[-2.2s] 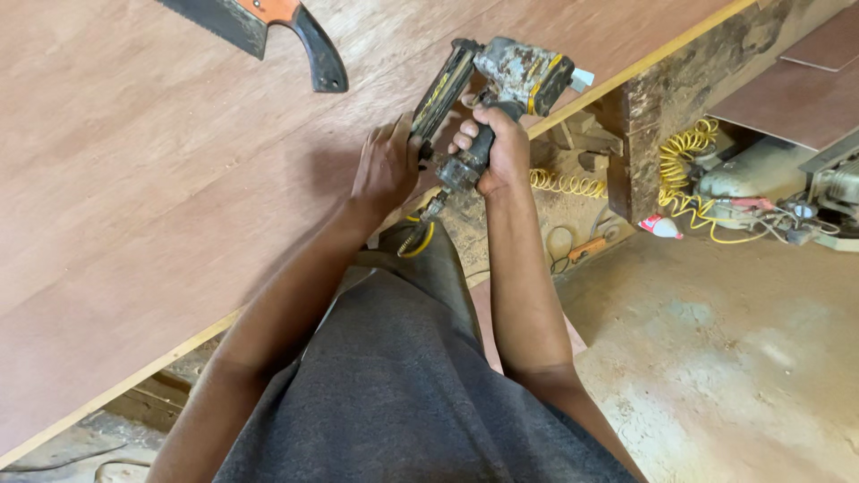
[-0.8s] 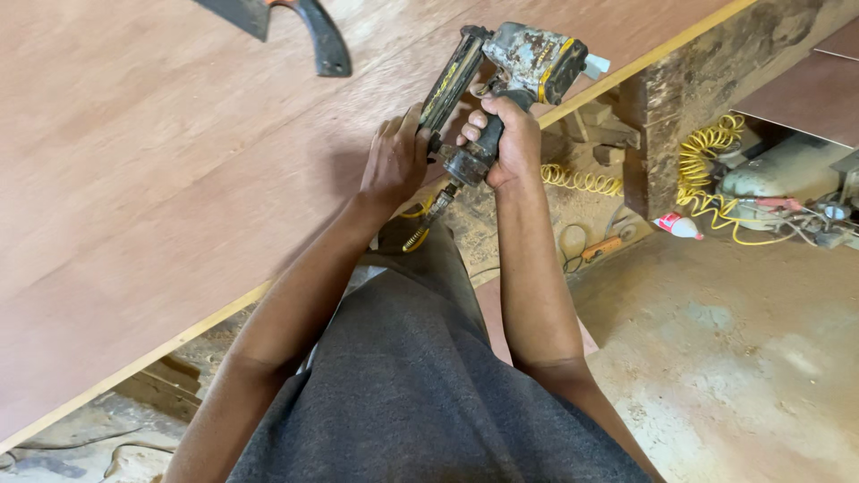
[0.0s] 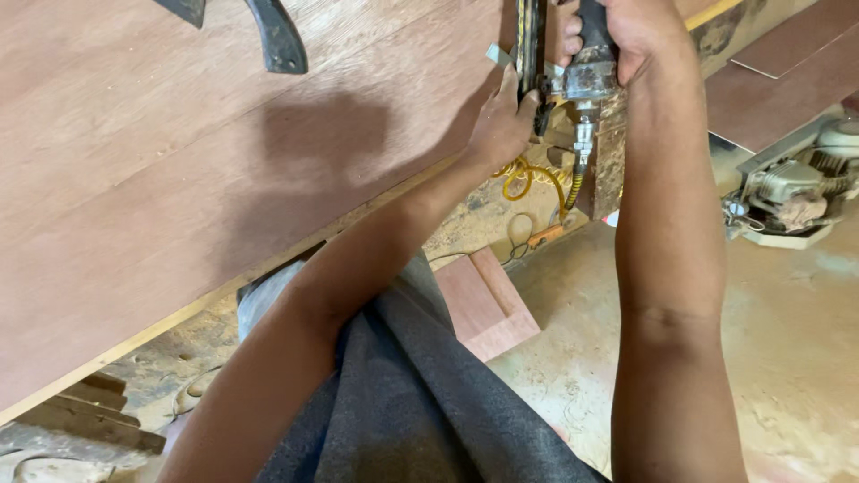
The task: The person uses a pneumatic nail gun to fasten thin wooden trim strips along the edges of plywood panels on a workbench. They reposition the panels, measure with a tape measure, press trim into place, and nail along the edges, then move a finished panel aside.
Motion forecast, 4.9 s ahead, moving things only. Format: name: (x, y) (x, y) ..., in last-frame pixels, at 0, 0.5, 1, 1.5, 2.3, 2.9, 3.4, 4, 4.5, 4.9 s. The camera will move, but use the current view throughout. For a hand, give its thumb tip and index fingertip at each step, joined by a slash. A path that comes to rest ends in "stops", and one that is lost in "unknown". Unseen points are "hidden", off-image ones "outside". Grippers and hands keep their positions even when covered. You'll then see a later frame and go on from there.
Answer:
pneumatic nail gun: (574, 40) (586, 40) (552, 50) (495, 86) (462, 95) (413, 121) (373, 144) (318, 165) (389, 184) (485, 98)
left hand: (537, 89)/(506, 57) (553, 94)/(524, 68) (507, 107)/(491, 76) (429, 97)/(415, 74) (387, 104)/(378, 69) (346, 135)/(334, 98) (307, 157)/(296, 121) (255, 189)/(244, 154) (288, 178)/(277, 146) unknown
right hand: outside/(580, 4) outside/(581, 11) (544, 31)/(545, 39) (479, 108)/(470, 105) (442, 111)/(433, 107) (394, 140)/(383, 133) (350, 166)/(337, 155) (300, 192)/(290, 181) (374, 205)/(365, 187) (465, 133)/(486, 112)

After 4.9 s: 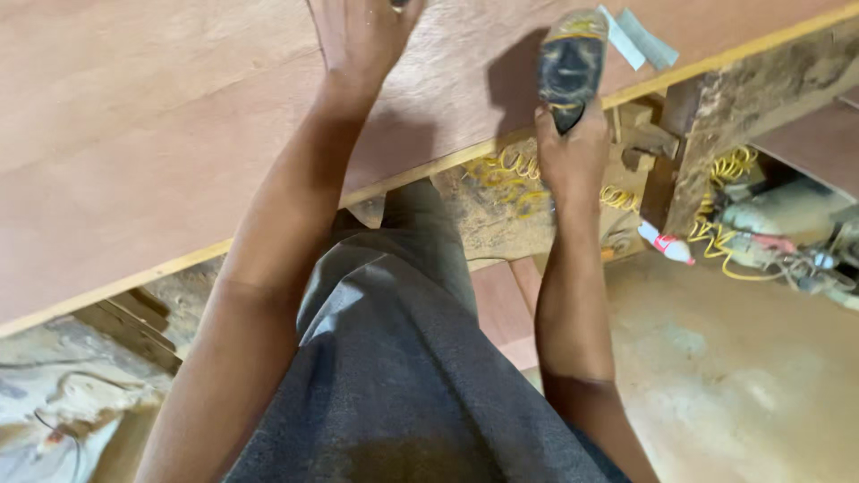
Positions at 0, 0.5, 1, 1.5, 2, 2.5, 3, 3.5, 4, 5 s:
pneumatic nail gun: (572, 74) (541, 51) (549, 15) outside outside (589, 174) (520, 196) (489, 152) (487, 178) hidden
right hand: (544, 108)/(570, 89) (507, 108)/(565, 44) (541, 69)/(541, 64) (507, 29)/(503, 33) (517, 6)/(522, 11) (565, 190)/(568, 186) (505, 210)/(506, 213) (488, 168)/(485, 167) (475, 190)/(480, 181) (410, 292)/(426, 291)

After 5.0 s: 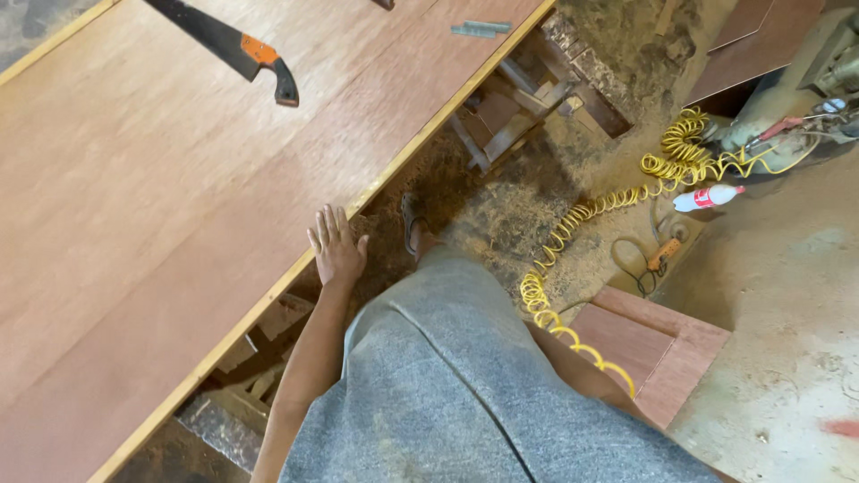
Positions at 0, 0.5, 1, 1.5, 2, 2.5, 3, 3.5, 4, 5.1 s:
pneumatic nail gun: hidden hidden hidden hidden (542, 191) (522, 172) (508, 151) (448, 173) (383, 161) (357, 170)
left hand: (368, 234)/(338, 202) (366, 243)/(335, 213) (368, 244)/(336, 216) (424, 169)/(403, 139) (449, 65)/(424, 36) (452, 70)/(425, 44) (407, 144)/(376, 128) (348, 239)/(321, 221) (360, 189)/(363, 184) (335, 205)/(323, 195)
right hand: (486, 320)/(502, 320) (486, 324)/(504, 323) (493, 319)/(513, 321) (504, 267)/(522, 278) (526, 196)/(544, 212) (524, 184)/(537, 194) (514, 169)/(522, 174) (449, 190)/(455, 187) (379, 165)/(382, 172) (347, 181)/(343, 188)

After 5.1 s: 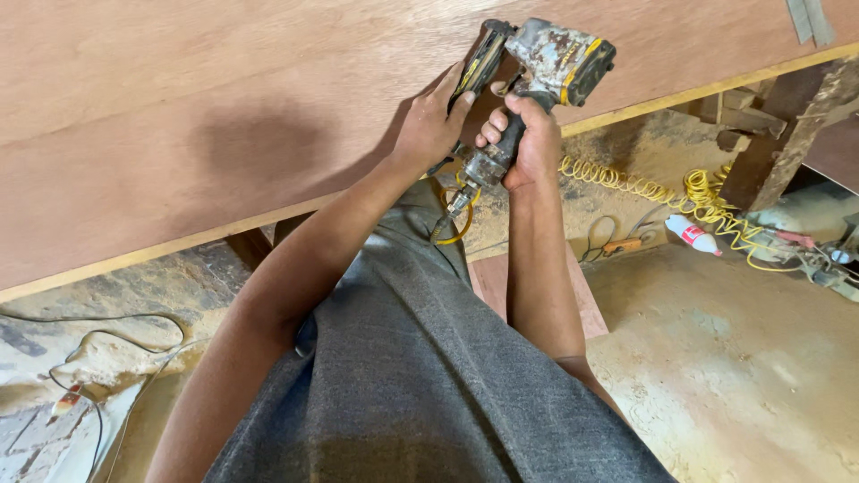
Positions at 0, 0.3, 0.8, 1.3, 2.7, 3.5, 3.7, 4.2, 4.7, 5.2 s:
pneumatic nail gun: (532, 81) (507, 85) (463, 92) (417, 97) (257, 107) (275, 144) (256, 114) (248, 116) (274, 208) (248, 266)
left hand: (470, 95)/(460, 58) (443, 106)/(433, 70) (409, 114)/(395, 80) (371, 123)/(355, 91) (248, 154)/(229, 128) (267, 182)/(244, 155) (251, 160)/(230, 134) (236, 154)/(209, 127) (257, 235)/(238, 208) (227, 269)/(218, 238)
right hand: (515, 98)/(499, 92) (487, 105)/(473, 99) (444, 114)/(433, 109) (400, 124)/(389, 121) (250, 149)/(250, 146) (269, 181)/(268, 173) (255, 153)/(254, 149) (240, 146)/(248, 152) (266, 235)/(262, 231) (226, 291)/(228, 293)

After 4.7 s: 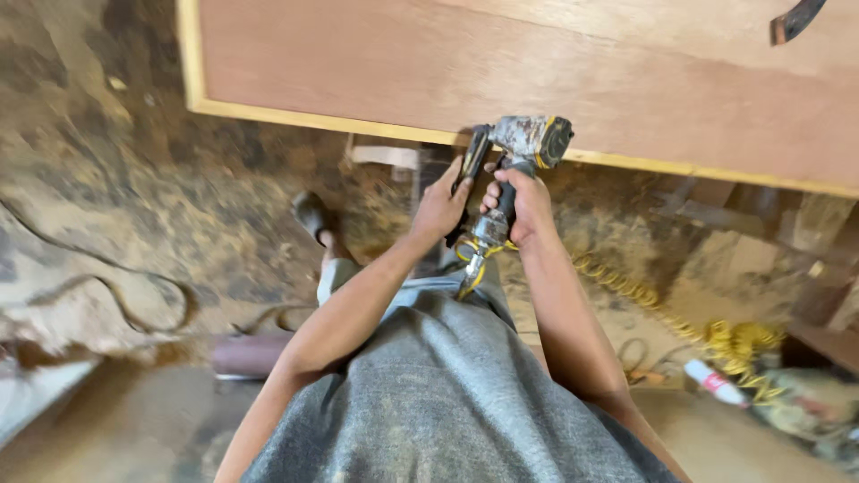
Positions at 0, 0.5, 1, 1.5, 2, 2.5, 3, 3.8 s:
pneumatic nail gun: (513, 156) (466, 196) (501, 121) (523, 108) (501, 109) (475, 104) (448, 104) (430, 109)
left hand: (469, 180)/(459, 154) (428, 199)/(427, 171) (460, 113)/(465, 88) (482, 92)/(489, 68) (456, 99)/(461, 77) (423, 101)/(429, 76) (398, 104)/(405, 80) (377, 118)/(383, 89)
right hand: (501, 173)/(492, 171) (443, 207)/(441, 211) (487, 126)/(483, 133) (507, 107)/(498, 106) (481, 105)/(476, 112) (450, 100)/(444, 100) (423, 97)/(418, 99) (403, 107)/(396, 104)

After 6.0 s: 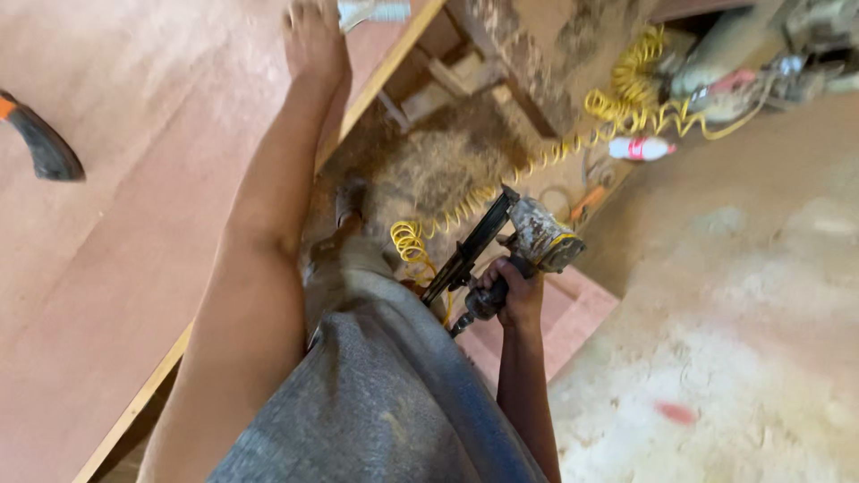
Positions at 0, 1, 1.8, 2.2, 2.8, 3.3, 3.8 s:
pneumatic nail gun: (517, 244) outside (301, 54) (267, 105) (277, 153) (254, 146) (250, 155)
strip of nails: hidden outside (259, 100) (209, 155) hidden hidden hidden
right hand: (502, 263)/(504, 249) outside/(381, 8) (324, 62)/(333, 74) (289, 124)/(302, 135) (274, 185)/(270, 187) (248, 174)/(247, 173) (244, 180)/(238, 179)

